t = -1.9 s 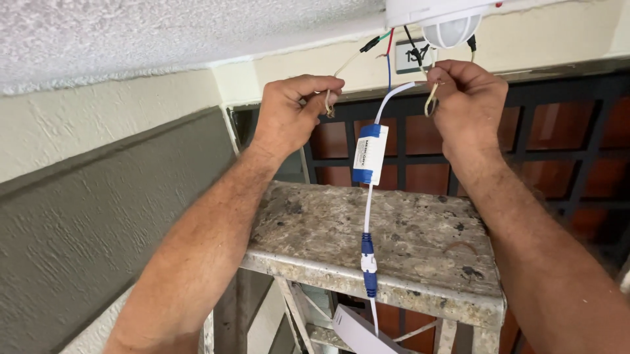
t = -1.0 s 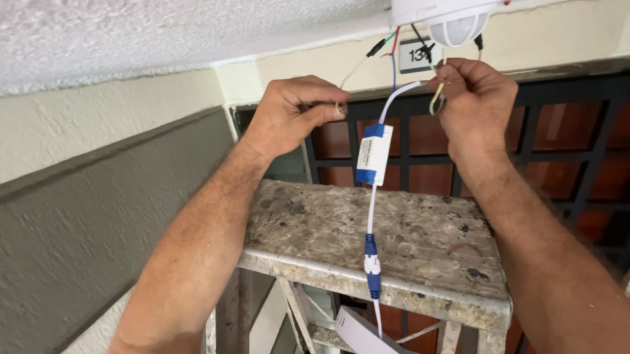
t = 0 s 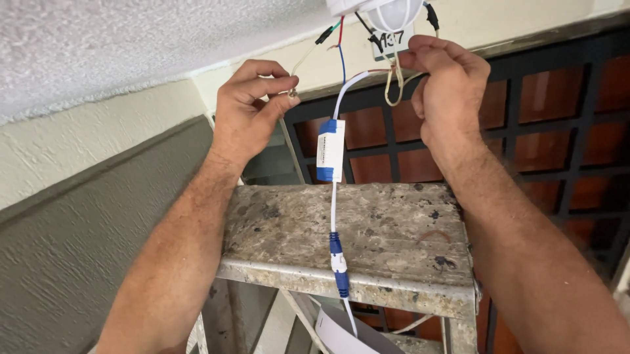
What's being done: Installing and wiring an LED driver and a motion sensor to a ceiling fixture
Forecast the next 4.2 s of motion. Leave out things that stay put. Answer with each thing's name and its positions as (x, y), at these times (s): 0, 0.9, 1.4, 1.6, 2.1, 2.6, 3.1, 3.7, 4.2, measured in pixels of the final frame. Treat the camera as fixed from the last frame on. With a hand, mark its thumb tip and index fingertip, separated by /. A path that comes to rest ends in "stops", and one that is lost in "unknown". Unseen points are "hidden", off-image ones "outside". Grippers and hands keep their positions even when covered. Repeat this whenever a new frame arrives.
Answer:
short cream wire with green splice: (294, 71) (290, 71) (290, 71) (286, 75) (278, 93) (288, 79) (303, 80) (290, 66) (290, 65)
left hand: (297, 96)/(298, 82) (297, 96)/(295, 81) (294, 95)/(292, 81) (294, 96)/(290, 86) (280, 94)/(280, 99) (284, 84)/(282, 76) (299, 84)/(300, 81) stops
right hand: (424, 53)/(410, 46) (413, 57)/(409, 44) (420, 55)/(414, 43) (412, 57)/(409, 46) (400, 66)/(399, 57) (396, 81)/(388, 75) (398, 73)/(391, 67) (399, 73)/(394, 63) (399, 70)/(394, 59)

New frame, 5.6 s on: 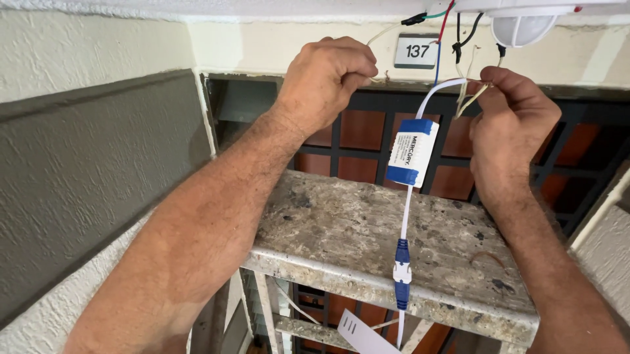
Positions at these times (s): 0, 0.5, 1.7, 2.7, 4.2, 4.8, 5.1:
left hand: (367, 74)/(373, 77) (379, 84)/(384, 81) (370, 74)/(378, 71) (364, 78)/(375, 77) (359, 76)/(370, 76) stops
right hand: (483, 88)/(477, 76) (492, 80)/(490, 65) (492, 92)/(488, 76) stops

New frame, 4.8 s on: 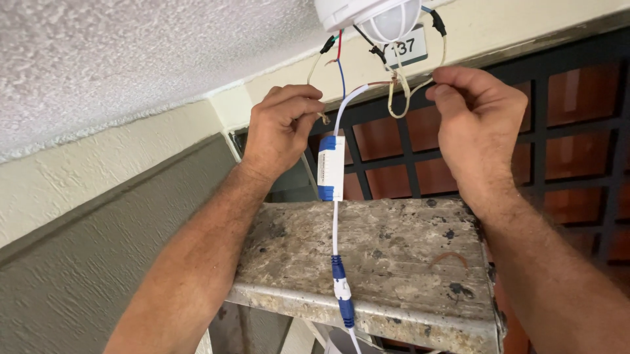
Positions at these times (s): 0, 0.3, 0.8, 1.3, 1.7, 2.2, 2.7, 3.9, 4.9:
long looped cream wire: (417, 88) (417, 87) (418, 87) (416, 90) (419, 86) (412, 92) (406, 96) stops
left hand: (316, 110)/(324, 109) (316, 110)/(324, 109) (303, 114)/(326, 112) (300, 113)/(324, 112) (298, 111)/(322, 109) (300, 111)/(320, 114) stops
right hand: (442, 89)/(433, 74) (444, 87)/(433, 72) (448, 80)/(434, 60) (424, 52)/(412, 54) (419, 92)/(424, 60) (414, 95)/(414, 75) (397, 94)/(399, 86) (396, 95)/(399, 94) (391, 99)/(397, 94)

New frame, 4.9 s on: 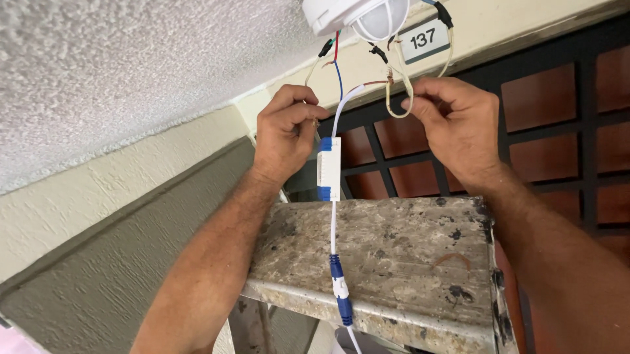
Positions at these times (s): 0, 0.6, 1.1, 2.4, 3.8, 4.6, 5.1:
short cream wire with green splice: (306, 83) (308, 83) (309, 84) (316, 86) (316, 78) (385, 80) (369, 67)
long looped cream wire: (412, 95) (413, 95) (414, 95) (428, 86) stops
left hand: (314, 112)/(329, 116) (314, 112)/(330, 116) (315, 112)/(330, 114) (329, 115)/(329, 114) (353, 110)/(349, 103) (369, 81)/(384, 73) (373, 83)/(382, 75)
right hand: (401, 96)/(407, 91) (404, 95)/(408, 87) (405, 95)/(407, 88) (467, 65)/(455, 60) (458, 92)/(452, 81) (439, 59)/(428, 42) (466, 79)/(461, 60)

